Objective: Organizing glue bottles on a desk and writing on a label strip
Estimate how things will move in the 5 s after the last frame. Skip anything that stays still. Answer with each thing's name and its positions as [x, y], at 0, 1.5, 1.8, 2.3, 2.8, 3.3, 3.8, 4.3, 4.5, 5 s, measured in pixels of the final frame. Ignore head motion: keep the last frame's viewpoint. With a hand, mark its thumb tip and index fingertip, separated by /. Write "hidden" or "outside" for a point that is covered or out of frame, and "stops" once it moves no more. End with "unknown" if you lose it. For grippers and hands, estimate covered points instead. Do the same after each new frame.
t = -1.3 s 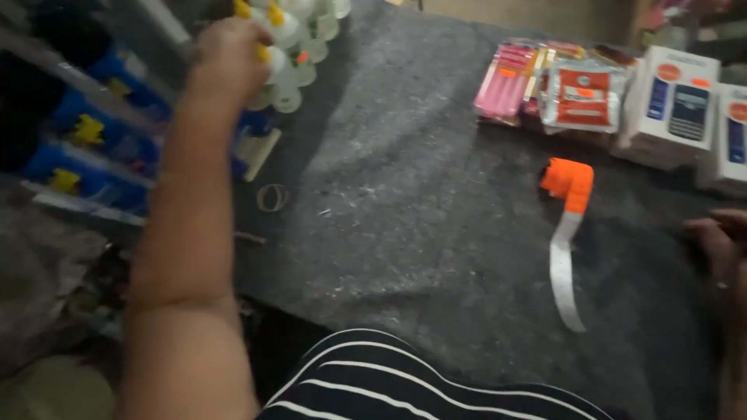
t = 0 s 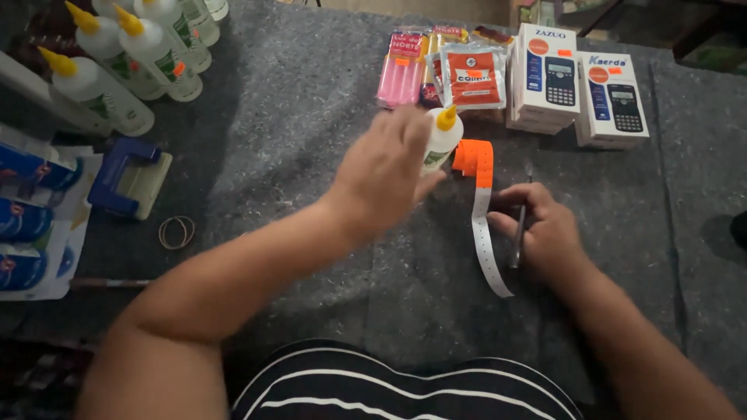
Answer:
orange label roll with white backing strip: [480, 173] [473, 194] stops
black pen: [521, 222] [521, 227] [560, 229] [553, 230] [543, 233] [544, 230] [532, 234] stops
left hand: [446, 184]/[432, 130] [450, 301]/[481, 248] [458, 304]/[483, 247] stops
right hand: [493, 220]/[501, 199] [491, 202]/[491, 192] [517, 213]/[501, 216] [497, 227]/[500, 217] [487, 233]/[488, 222] [490, 229]/[490, 217] [481, 234]/[482, 225] stops

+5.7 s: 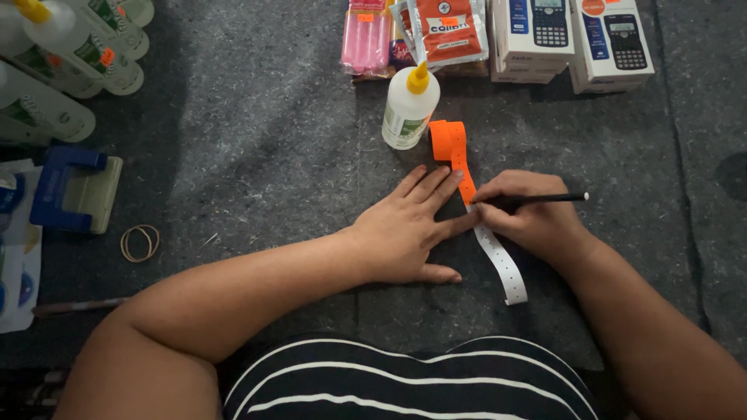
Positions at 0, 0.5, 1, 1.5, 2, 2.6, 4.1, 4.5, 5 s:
white glue bottle with yellow cap: [410, 107] [410, 107] [410, 107] [410, 107] [410, 107] [410, 107] [410, 107] [413, 112] [420, 130]
orange label roll with white backing strip: [456, 160] [457, 158] [457, 160] [458, 159] [459, 158] [473, 158] [472, 158] [448, 140] [448, 140]
black pen: [529, 199] [531, 197] [533, 194] [533, 193] [528, 210] [541, 209] [564, 217] [549, 201] [488, 186]
small orange price sticker: hidden hidden hidden hidden hidden hidden [503, 182] [490, 167] [445, 139]
left hand: [457, 283]/[478, 217] [456, 283]/[480, 217] [456, 283]/[481, 217] [455, 283]/[480, 218] [454, 283]/[480, 220] [457, 270]/[489, 220] [458, 251]/[474, 220] [415, 147]/[397, 77] [404, 137]/[421, 114]
right hand: [471, 207]/[474, 196] [474, 205]/[473, 196] [477, 203]/[475, 194] [476, 202]/[476, 190] [479, 189]/[476, 164] [480, 191]/[484, 169] [506, 186]/[518, 178] [493, 174]/[512, 157] [448, 148]/[444, 146]

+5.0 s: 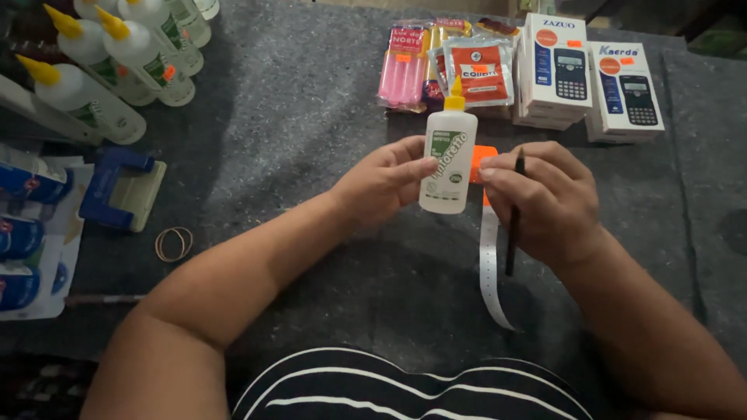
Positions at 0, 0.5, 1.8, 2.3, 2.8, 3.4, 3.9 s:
white glue bottle with yellow cap: [448, 157] [447, 159] [415, 133] [407, 137] stops
orange label roll with white backing strip: [484, 167] [484, 167] [492, 175] [483, 178] [478, 177] [475, 181] [474, 181]
black pen: [515, 212] [485, 218] [528, 239] [509, 234] [561, 211] [539, 218] [536, 217]
small orange price sticker: [477, 167] [459, 166] hidden hidden hidden hidden hidden
left hand: [434, 162]/[450, 143] [434, 165]/[448, 146] [416, 161]/[407, 102] [455, 239]/[480, 208] [457, 286]/[483, 216] [452, 301]/[487, 235] [451, 299]/[485, 236]
right hand: [479, 175]/[477, 173] [461, 184]/[454, 183] [492, 217]/[503, 199] [482, 225]/[490, 206] [508, 195]/[496, 194] [483, 221]/[488, 212] [477, 223]/[485, 213]

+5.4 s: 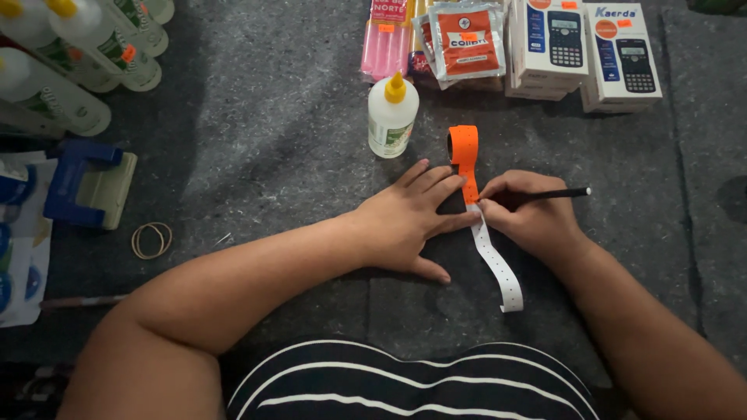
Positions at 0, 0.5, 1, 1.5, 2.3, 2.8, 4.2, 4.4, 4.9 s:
black pen: [536, 195] [535, 196] [540, 193] [519, 203] [533, 191] stops
right hand: [474, 203]/[481, 194] [472, 201]/[481, 193] [476, 196]/[484, 188] [479, 184]/[483, 161] [476, 192]/[479, 183] [472, 194]/[475, 183] [473, 188]/[478, 182] stops

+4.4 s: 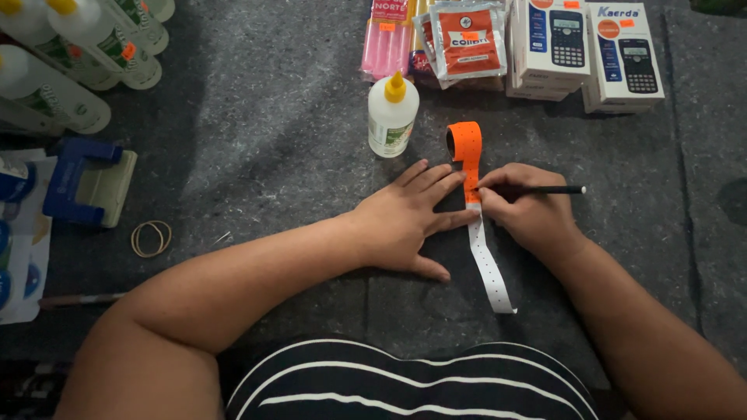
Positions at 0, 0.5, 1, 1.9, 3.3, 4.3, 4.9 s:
white glue bottle with yellow cap: [50, 91] [50, 91] [50, 91] [50, 91] [58, 98] [302, 184] [427, 221]
black pen: [531, 190] [534, 190] [555, 188] [523, 217] [563, 204] [582, 228] [496, 256]
small orange price sticker: hidden hidden hidden [480, 186] [500, 183] [512, 190] [442, 210]
left hand: [445, 282]/[478, 214] [445, 282]/[477, 215] [445, 282]/[477, 214] [452, 260]/[485, 197] [29, 84]/outside [271, 171]/[211, 45] [429, 197]/[426, 113]
right hand: [475, 187]/[481, 183] [477, 188]/[485, 183] [490, 180]/[491, 172] [482, 201]/[486, 190] [508, 192]/[522, 180] [516, 199]/[544, 190] [463, 253]/[464, 244]

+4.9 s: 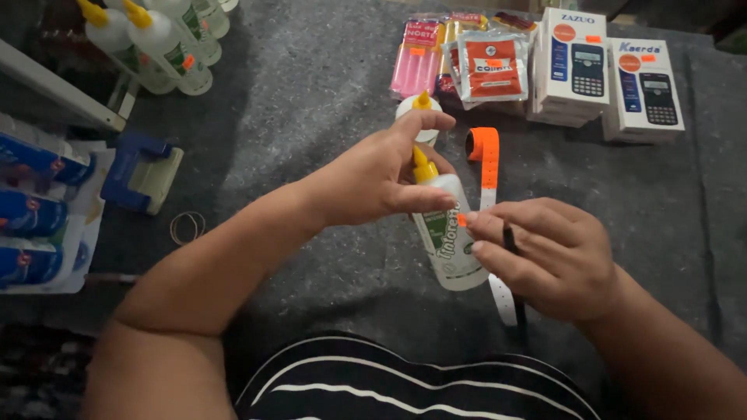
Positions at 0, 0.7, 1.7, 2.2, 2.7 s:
white glue bottle with yellow cap: [447, 229] [445, 233] [378, 152] [369, 121] [367, 119]
black pen: [512, 262] [508, 262] [550, 189] [527, 188] [532, 181]
small orange price sticker: [462, 219] [460, 228] [396, 156] [389, 143] [383, 132]
left hand: [451, 204]/[453, 128] [445, 201]/[454, 130] [381, 147]/[383, 56] [382, 134]/[380, 41] [481, 226]/[482, 198]
right hand: [480, 258]/[481, 250] [474, 264]/[476, 259] [516, 164]/[531, 141] [495, 181]/[502, 161] [483, 181]/[515, 147]

